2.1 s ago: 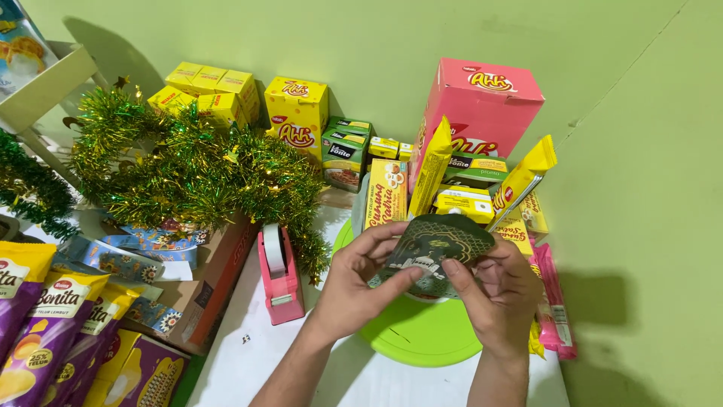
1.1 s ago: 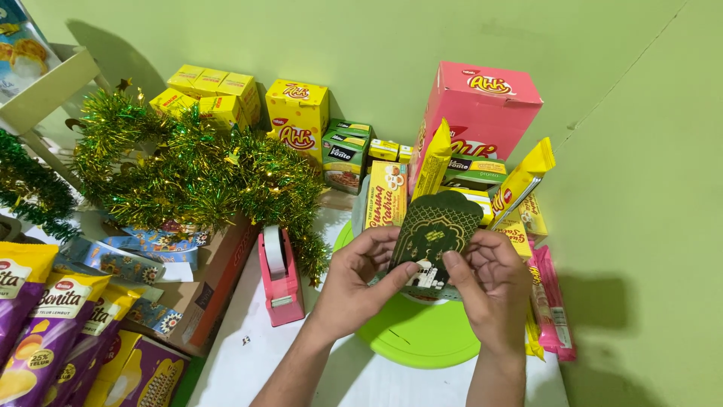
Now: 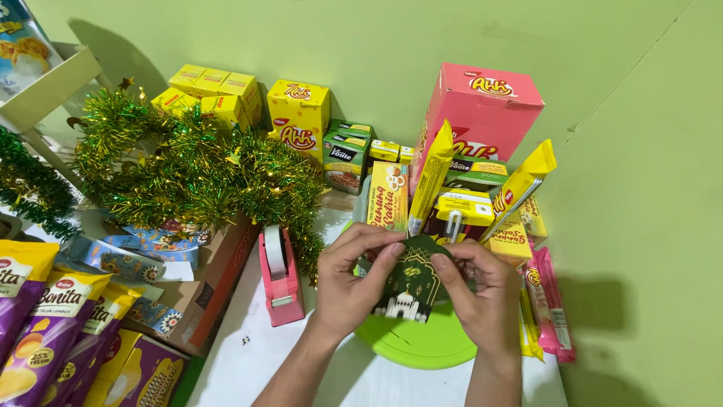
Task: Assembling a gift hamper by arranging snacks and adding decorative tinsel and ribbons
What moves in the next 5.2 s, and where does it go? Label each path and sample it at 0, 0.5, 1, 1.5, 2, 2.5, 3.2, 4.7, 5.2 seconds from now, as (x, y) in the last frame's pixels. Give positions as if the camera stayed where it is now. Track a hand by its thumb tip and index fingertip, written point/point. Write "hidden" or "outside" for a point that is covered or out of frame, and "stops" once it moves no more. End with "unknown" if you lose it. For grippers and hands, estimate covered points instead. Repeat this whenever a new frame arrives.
dark green mosque-print envelope: (412, 278) (409, 283) (418, 275) (358, 221) (342, 214) (337, 213) (343, 214) (586, 46) (528, 98)
left hand: (399, 248)/(403, 234) (407, 256)/(415, 242) (388, 244)/(396, 227) (337, 229)/(331, 214) (319, 220)/(311, 210) (313, 220)/(306, 209) (320, 223)/(311, 206) (373, 255)/(367, 235) (364, 246)/(361, 232)
right hand: (437, 259)/(438, 260) (425, 261)/(424, 261) (446, 250)/(444, 252) (420, 292)/(420, 273) (368, 334)/(397, 339) (356, 331)/(356, 315) (345, 348)/(341, 332) (570, 78)/(587, 50) (522, 124)/(553, 121)

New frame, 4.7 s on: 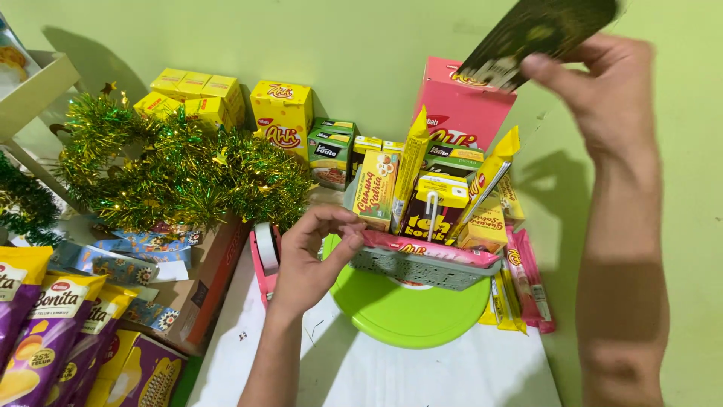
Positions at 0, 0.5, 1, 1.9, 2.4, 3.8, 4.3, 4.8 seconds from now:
dark green mosque-print envelope: (535, 36) (490, 85) (490, 83) (478, 91) (471, 92) (488, 73) (482, 75) (472, 96)
left hand: (358, 237)/(351, 219) (349, 230)/(345, 217) (339, 200)/(338, 192) (413, 69)/(408, 40) (455, 99)/(450, 74) (459, 62)/(460, 88) (449, 37)/(457, 77) (460, 111)/(443, 89)
right hand: (524, 66)/(536, 40) (486, 110)/(513, 105) (491, 103)/(520, 114) (484, 110)/(488, 106) (478, 112)/(480, 111) (500, 70)/(514, 61) (510, 71)/(519, 71) (495, 97)/(507, 94)

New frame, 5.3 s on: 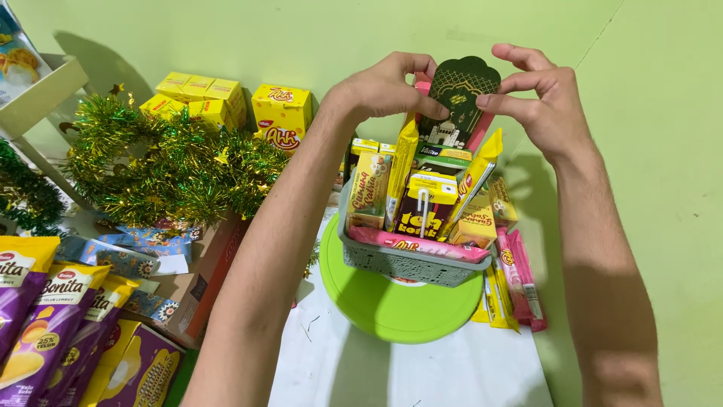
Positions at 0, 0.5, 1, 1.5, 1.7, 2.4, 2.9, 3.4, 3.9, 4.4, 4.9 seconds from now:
left hand: (447, 114)/(429, 92) (445, 108)/(425, 95) (444, 108)/(429, 97) (445, 106)/(429, 96) (445, 107)/(427, 96) (445, 108)/(425, 94) (384, 52)/(408, 63) (416, 104)/(415, 68) (420, 126)/(415, 72) (327, 125)/(344, 124) (323, 216)/(325, 206)
right hand: (478, 101)/(486, 99) (480, 98)/(486, 76) (497, 129)/(491, 87) (444, 138)/(467, 86) (436, 139)/(465, 89) (439, 137)/(451, 91) (490, 125)/(492, 89) (450, 133)/(473, 90) (434, 137)/(453, 98) (535, 154)/(532, 138) (496, 234)/(493, 223)

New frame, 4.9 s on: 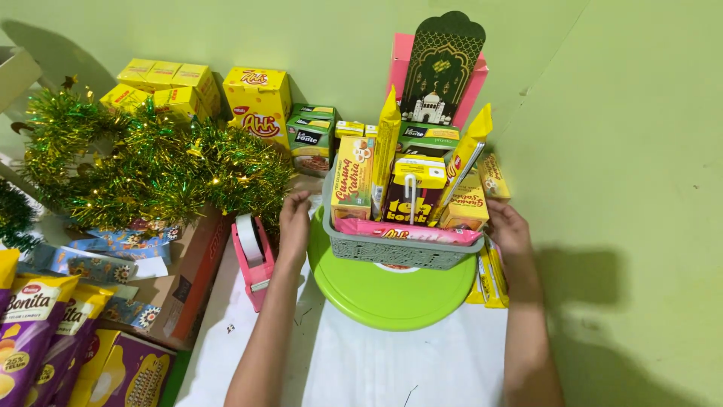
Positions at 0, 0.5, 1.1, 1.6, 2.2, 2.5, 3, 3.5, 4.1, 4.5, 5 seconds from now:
yellow wafer stick packet: (493, 277) hidden hidden hidden hidden hidden (514, 223) stops
yellow wafer stick packet: hidden hidden hidden hidden hidden hidden hidden hidden hidden (504, 247) (524, 222)
left hand: (309, 203)/(310, 193) (312, 220)/(311, 207) (314, 229)/(316, 206) stops
right hand: (488, 212)/(485, 200) (480, 241)/(485, 230) (490, 248)/(489, 234) (466, 270)/(482, 226) (471, 274)/(472, 259) (469, 261)/(479, 257) (518, 248)/(529, 246) (512, 254)/(523, 252) (469, 289)/(476, 269) (509, 257)/(513, 247) (538, 253)/(538, 246)

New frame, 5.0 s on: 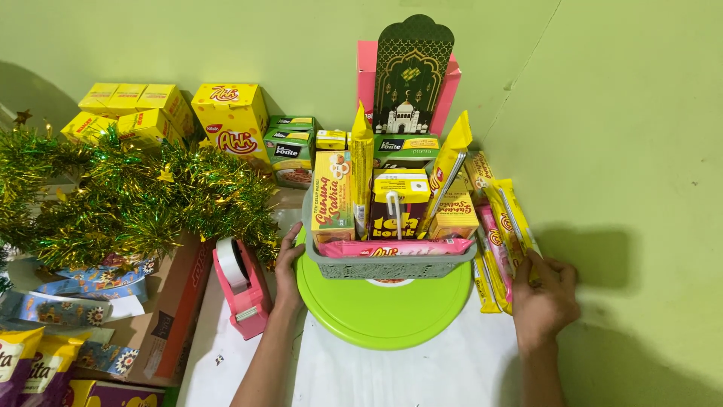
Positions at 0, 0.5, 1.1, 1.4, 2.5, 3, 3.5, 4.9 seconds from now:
dark green mosque-print envelope: (411, 77) (411, 77) (411, 77) (411, 77) (411, 75) (411, 74) (412, 74) (396, 77)
left hand: (301, 250)/(302, 225) (301, 250)/(301, 225) (300, 250)/(301, 225) (301, 251)/(301, 225) (303, 249)/(302, 224) (302, 249)/(302, 225) (302, 250)/(302, 225) (288, 244)/(296, 225)
right hand: (533, 258)/(533, 251) (524, 267)/(523, 252) (486, 268)/(486, 260) (489, 263)/(487, 255) (402, 102)/(449, 11) (393, 107)/(426, 35) (393, 118)/(439, 24) (459, 282)/(454, 263)

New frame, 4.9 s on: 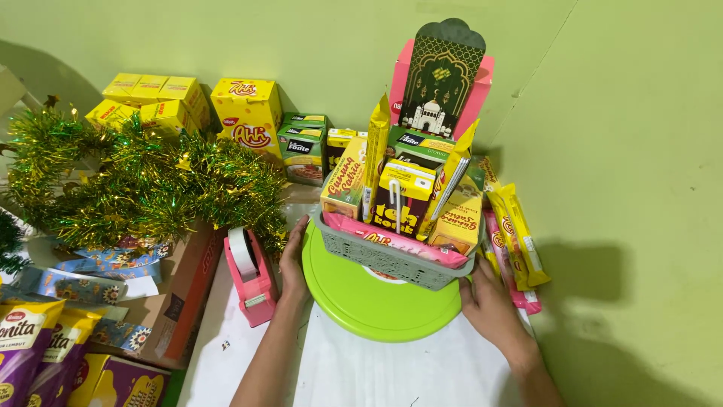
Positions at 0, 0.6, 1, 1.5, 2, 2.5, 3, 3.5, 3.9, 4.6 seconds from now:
green and gold tinsel garland: (142, 181) (142, 181) (142, 181) (142, 181) (142, 181) (142, 181) (145, 176) (143, 178) (151, 182) (176, 186)
left hand: (297, 235)/(305, 218) (298, 234)/(306, 215) (299, 235)/(305, 215) (303, 236)/(309, 218) (315, 236)/(305, 217) (244, 203)/(226, 182) (255, 158)/(247, 167) (242, 163)/(237, 153) (265, 181)/(255, 178) (159, 160)/(50, 128)
right hand: (463, 279)/(458, 261) (461, 247)/(455, 238) (457, 252)/(455, 246) (463, 276)/(456, 262) stops

